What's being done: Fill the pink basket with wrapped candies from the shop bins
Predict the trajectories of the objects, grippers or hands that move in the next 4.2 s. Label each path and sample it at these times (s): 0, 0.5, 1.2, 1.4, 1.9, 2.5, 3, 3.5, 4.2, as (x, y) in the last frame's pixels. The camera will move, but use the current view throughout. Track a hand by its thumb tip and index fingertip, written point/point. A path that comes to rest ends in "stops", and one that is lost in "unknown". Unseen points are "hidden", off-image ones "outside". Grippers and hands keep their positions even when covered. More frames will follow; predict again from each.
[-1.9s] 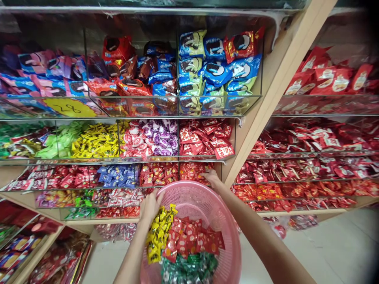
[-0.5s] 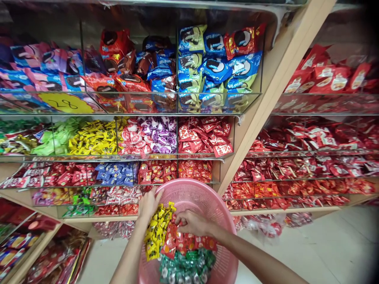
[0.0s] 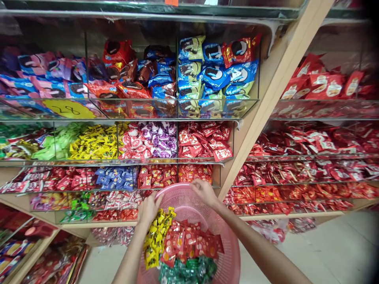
red dotted candy packet: hidden hidden hidden hidden hidden (194, 176) (194, 200) (194, 208) (193, 234)
right hand: (191, 186)/(190, 189) (191, 174)/(194, 176) (201, 167)/(201, 168) (204, 168)/(203, 168) (206, 170)/(206, 169) (198, 174)/(199, 168) (196, 197)/(192, 190) (198, 212)/(193, 199) (201, 246)/(191, 234)

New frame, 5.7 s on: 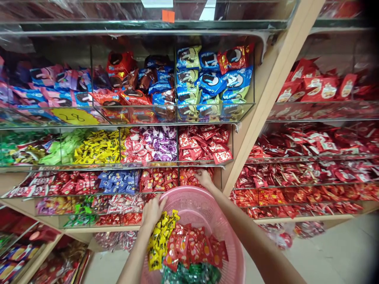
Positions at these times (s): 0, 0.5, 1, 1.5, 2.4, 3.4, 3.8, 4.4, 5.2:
red dotted candy packet: hidden (196, 176) (191, 191) (186, 207) (177, 234) hidden hidden hidden hidden
right hand: (195, 174)/(195, 174) (199, 172)/(199, 173) (194, 181)/(195, 183) (185, 196)/(185, 198) (180, 245)/(170, 222) (177, 252)/(168, 232) (178, 262)/(169, 232) (181, 259)/(177, 242) (183, 203)/(184, 196)

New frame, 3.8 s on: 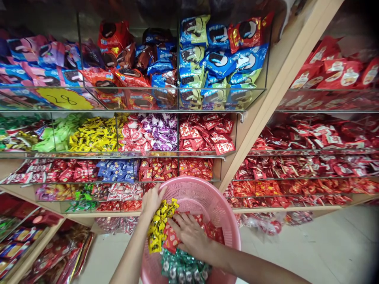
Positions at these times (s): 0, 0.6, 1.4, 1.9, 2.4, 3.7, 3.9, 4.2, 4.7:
red dotted candy packet: hidden hidden hidden hidden hidden (194, 191) (194, 198) (203, 208) (182, 224)
right hand: (176, 246)/(168, 219) (178, 243)/(175, 229) (182, 192)/(183, 186) (188, 168)/(189, 170) (187, 171)/(187, 171) (205, 187)/(203, 191) (204, 192)/(203, 193) (211, 201)/(208, 202) (186, 219)/(185, 222)

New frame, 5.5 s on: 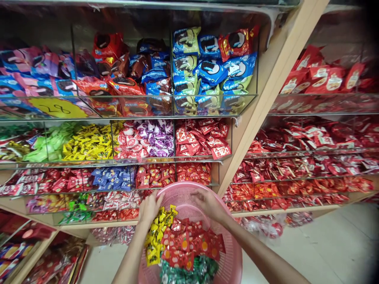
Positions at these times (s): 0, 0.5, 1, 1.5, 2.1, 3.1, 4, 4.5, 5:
red dotted candy packet: hidden hidden hidden (195, 174) (192, 200) (200, 228) (200, 229) hidden hidden
right hand: (193, 195)/(190, 195) (190, 169)/(193, 173) (193, 169)/(194, 171) (197, 177)/(198, 179) (196, 190)/(195, 192) (212, 236)/(208, 238) (210, 240)/(208, 236) (202, 177)/(200, 176) (199, 172)/(202, 171)

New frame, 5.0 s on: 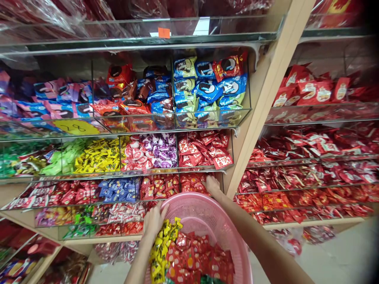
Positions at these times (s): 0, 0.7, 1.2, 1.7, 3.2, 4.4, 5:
pink plastic basket: (197, 251) (197, 253) (197, 256) (197, 258) (196, 260) (194, 256) (197, 256)
red dotted candy packet: hidden (199, 185) (194, 197) (196, 209) (190, 218) hidden hidden
right hand: (204, 182)/(206, 181) (204, 183)/(206, 189) (202, 194)/(201, 196) (197, 203)/(192, 206) (193, 211)/(191, 208) (158, 188)/(160, 179) (188, 186)/(191, 185)

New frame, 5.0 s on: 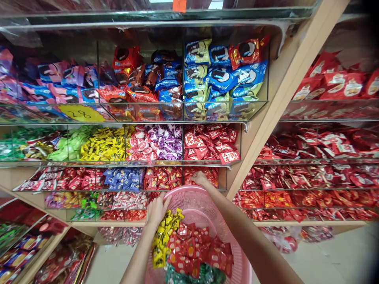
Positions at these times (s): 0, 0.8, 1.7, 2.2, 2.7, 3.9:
red dotted candy packet: hidden (202, 180) (203, 193) (198, 204) (194, 205) (210, 223)
right hand: (191, 178)/(194, 178) (208, 175)/(207, 177) (206, 194)/(205, 185) (201, 198)/(201, 199) (200, 202)/(201, 203) (215, 214)/(209, 216)

